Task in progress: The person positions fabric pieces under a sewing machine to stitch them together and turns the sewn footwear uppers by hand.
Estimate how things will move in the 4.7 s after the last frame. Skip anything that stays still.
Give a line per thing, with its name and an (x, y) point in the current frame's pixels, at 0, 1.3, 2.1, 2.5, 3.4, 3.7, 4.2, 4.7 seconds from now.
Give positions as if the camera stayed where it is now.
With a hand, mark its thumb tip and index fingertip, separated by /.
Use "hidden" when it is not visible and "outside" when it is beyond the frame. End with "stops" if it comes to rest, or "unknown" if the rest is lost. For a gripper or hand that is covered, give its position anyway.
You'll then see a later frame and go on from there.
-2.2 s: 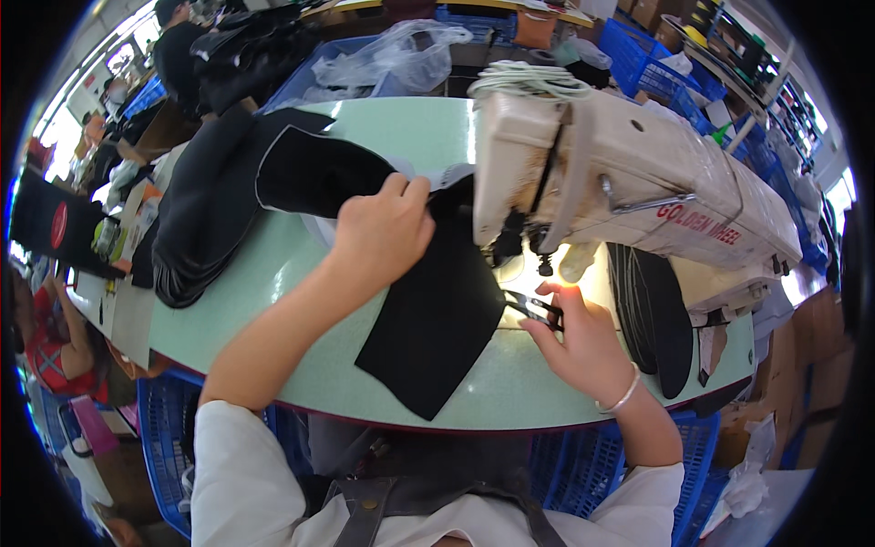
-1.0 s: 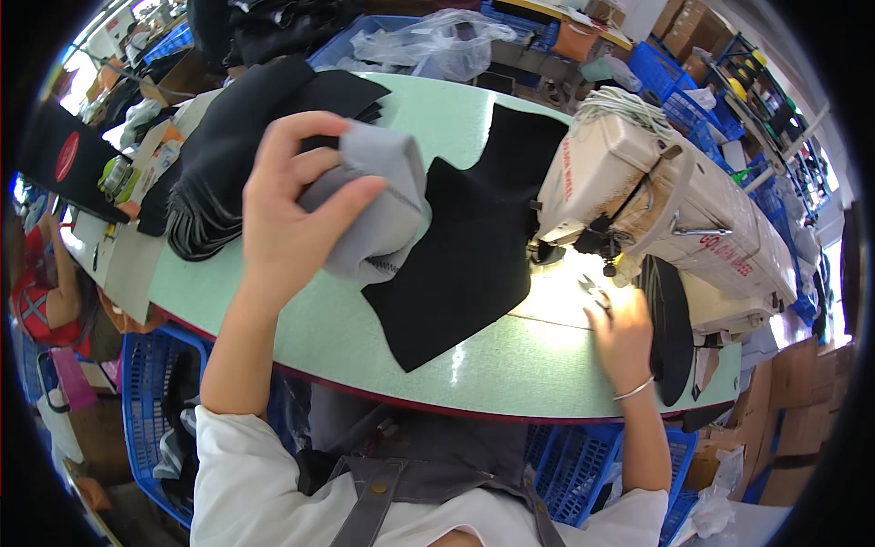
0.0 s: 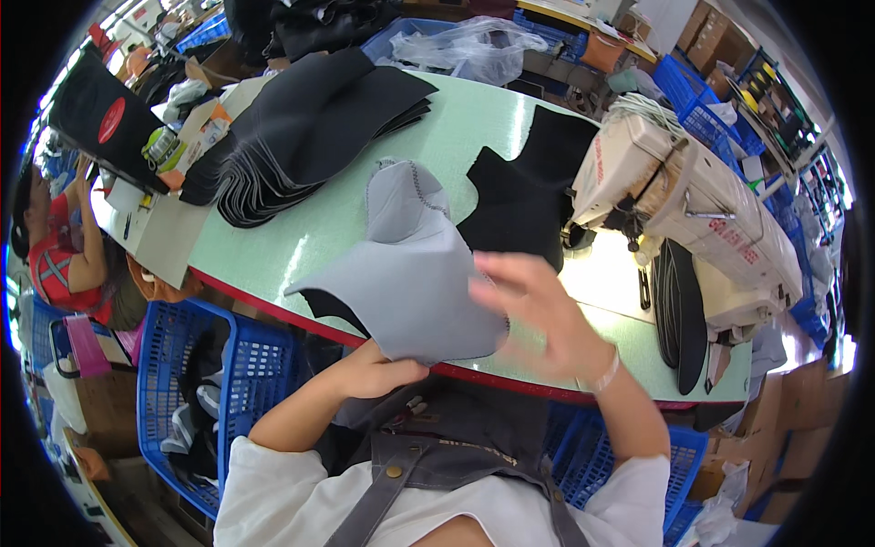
grey and black sewn fabric bootie: (407, 273) (458, 387) (786, 346) hidden hidden hidden hidden hidden
black fabric upper with grey backing: (522, 202) (522, 202) (525, 238) (519, 228) (526, 193) (536, 195) (534, 201) (536, 206)
left hand: (417, 383)/(447, 343) (542, 412)/(559, 396) (435, 310)/(473, 250) (409, 279)/(464, 265) (484, 255)/(518, 244) (502, 269)/(509, 265) (504, 271)/(535, 256) (522, 285)/(543, 268)
right hand: (492, 340)/(471, 290) (557, 404)/(570, 389) (764, 375)/(772, 367) (627, 297)/(623, 278) (620, 254)/(614, 243) (606, 269)/(592, 263) (591, 280)/(575, 261) (587, 295)/(580, 275)

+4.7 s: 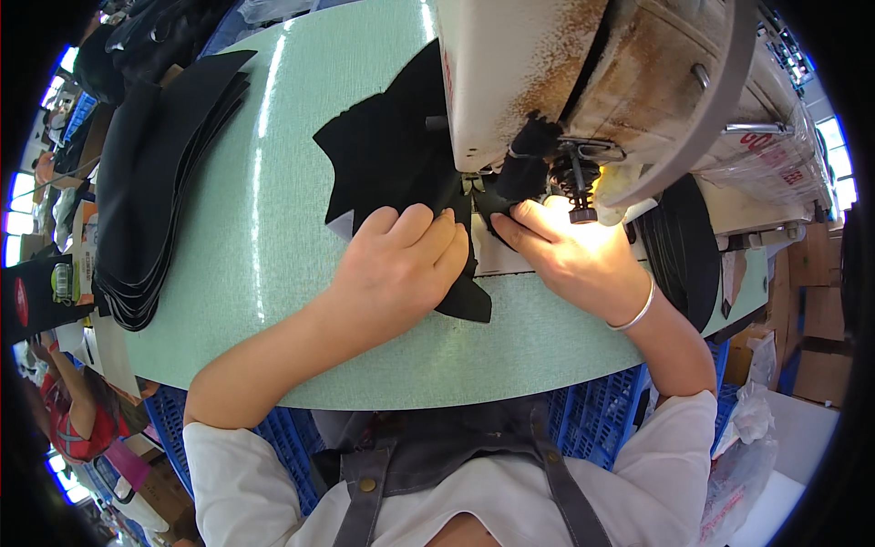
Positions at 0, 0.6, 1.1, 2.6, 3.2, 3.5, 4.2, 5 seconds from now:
black fabric upper with grey backing: (394, 161) (395, 155) (394, 144) (400, 134) (397, 128) (396, 130) (398, 109) (398, 120)
left hand: (430, 265)/(452, 232) (435, 259)/(458, 222) (432, 263)/(458, 235) (427, 262)/(460, 223) (420, 264)/(460, 219) (421, 267)/(461, 227) (419, 228)/(454, 205) (443, 232)/(450, 219)
right hand: (533, 241)/(514, 218) (505, 246)/(492, 208) (504, 251)/(492, 207) (511, 260)/(497, 225) (498, 260)/(488, 220) (498, 261)/(489, 226) (511, 247)/(488, 217) (567, 210)/(559, 181)

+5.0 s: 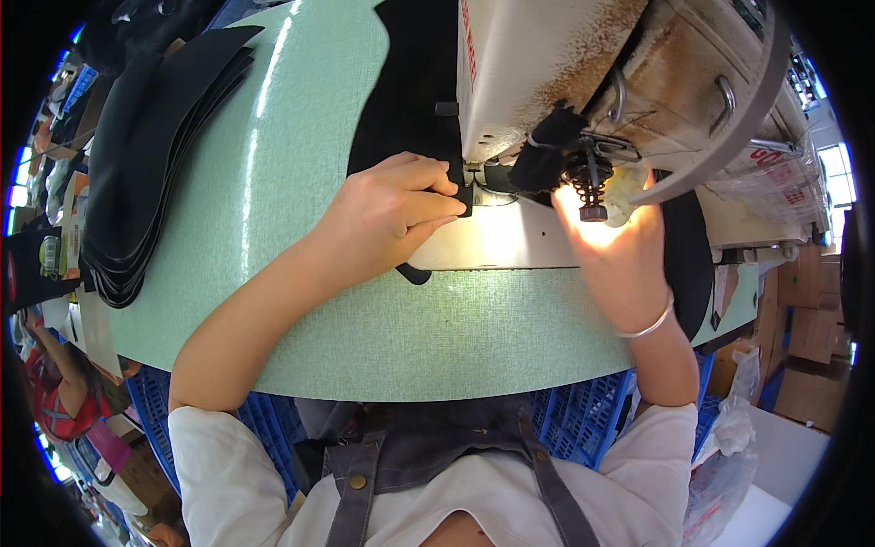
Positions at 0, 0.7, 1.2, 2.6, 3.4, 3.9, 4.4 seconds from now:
black fabric upper with grey backing: (413, 103) (427, 121) (425, 104) (428, 91) (434, 146) (436, 122) (433, 93)
left hand: (446, 222)/(454, 210) (452, 215)/(460, 203) (446, 202)/(460, 180) (416, 216)/(419, 209) (424, 260)/(446, 238) (428, 234)/(453, 207) (439, 197)/(454, 168)
right hand: (573, 212)/(568, 182) (524, 256)/(506, 224) (509, 239)/(495, 200) (548, 213)/(542, 196) (521, 266)/(506, 235) (534, 246)/(502, 206) (533, 215)/(497, 169)

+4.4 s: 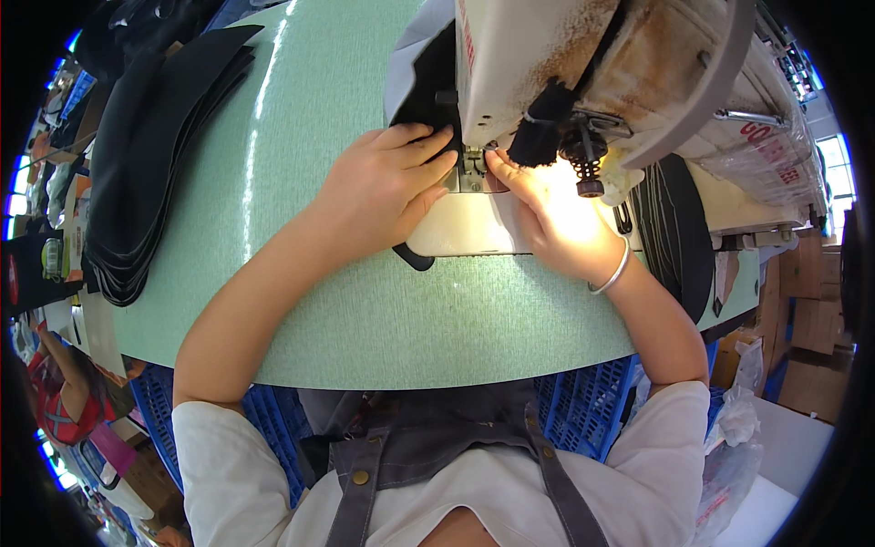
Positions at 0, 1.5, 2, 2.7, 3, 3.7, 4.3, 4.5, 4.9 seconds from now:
black fabric upper with grey backing: (427, 85) (428, 66) stops
black fabric upper with grey backing: (153, 131) (156, 118) (324, 334) (381, 357) (383, 353) (376, 335) stops
black oval fabric sole piece: (686, 235) (664, 203) (615, 236) (612, 230) (611, 227) (617, 219) (629, 220) (628, 217) (631, 213)
left hand: (436, 185)/(449, 157) (160, 88)/(149, 98) (431, 265)/(456, 189) (472, 309)/(474, 210) (470, 312)/(478, 210) (471, 278)/(477, 180) (469, 284)/(474, 183) (467, 291)/(471, 191) (463, 294)/(472, 185)
right hand: (529, 202)/(491, 158) (667, 166)/(665, 144) (520, 224)/(493, 191) (528, 234)/(507, 196) (524, 236)/(501, 196) (529, 209)/(500, 174) (522, 213)/(495, 171) (524, 215)/(496, 179) (539, 202)/(503, 171)

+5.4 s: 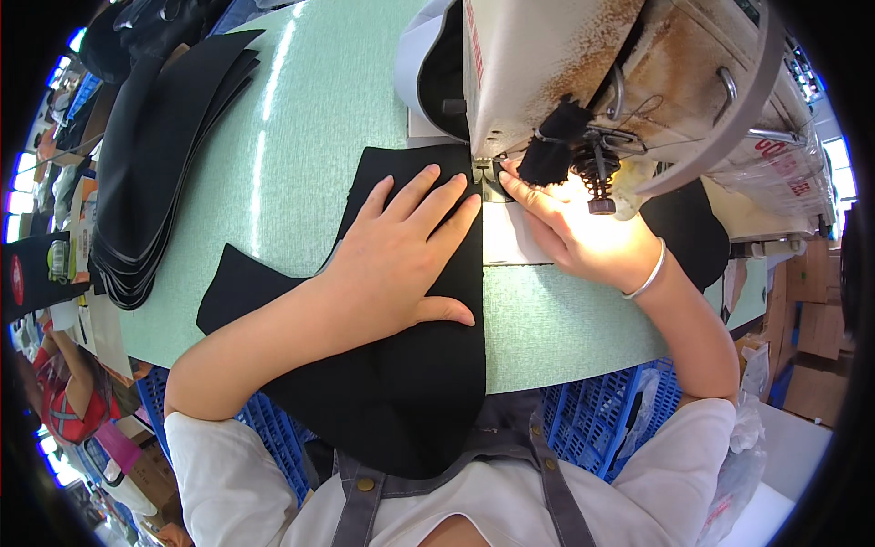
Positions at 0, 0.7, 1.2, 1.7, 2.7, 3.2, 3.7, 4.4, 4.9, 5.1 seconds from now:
black fabric upper with grey backing: (390, 349) (365, 309) (358, 289) (358, 265) (363, 204) (367, 174) (365, 142) (364, 129) (369, 125) (373, 124)
black oval fabric sole piece: (643, 226) (586, 268) (555, 303) (536, 302) (524, 248) (519, 229) (516, 205) (508, 196) (507, 178) (506, 177)
left hand: (459, 318)/(475, 201) (466, 323)/(480, 220) (475, 323)/(479, 214) (472, 352)/(478, 233) (451, 335)/(487, 234) (453, 337)/(449, 300) (414, 292)/(444, 288) (428, 245)/(461, 240) (447, 232)/(472, 208) (455, 227)/(479, 201)
right hand: (545, 210)/(519, 175) (530, 224)/(508, 177) (524, 235)/(508, 192) (517, 252)/(508, 203) (521, 272)/(515, 209) (526, 250)/(513, 201) (524, 233)/(508, 184) (526, 223)/(508, 183) (532, 214)/(508, 183) (541, 217)/(511, 186)

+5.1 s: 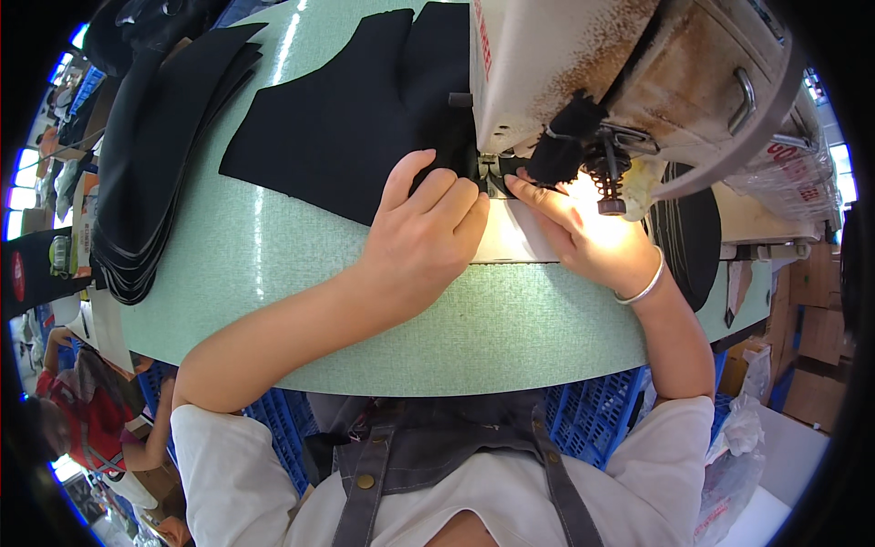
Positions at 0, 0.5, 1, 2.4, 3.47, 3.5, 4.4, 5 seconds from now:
black thread snips: (640, 229) (640, 229) (640, 229) (640, 229) hidden hidden (399, 139) (388, 119)
black fabric upper with grey backing: hidden hidden hidden hidden hidden hidden (270, 129) (233, 132)
black fabric upper with grey backing: (376, 118) (375, 133) (367, 127) (374, 161) (387, 175) stops
left hand: (459, 223)/(483, 197) (470, 222)/(487, 199) (458, 207)/(468, 190) (462, 252)/(483, 219) outside outside (341, 154)/(347, 110) (321, 148)/(313, 93)
right hand: (546, 214)/(516, 181) (540, 214)/(508, 191) (542, 201)/(546, 185) (519, 232)/(506, 210) (599, 196)/(597, 163) (598, 199)/(593, 160) (441, 184)/(435, 138) (432, 171)/(423, 120)

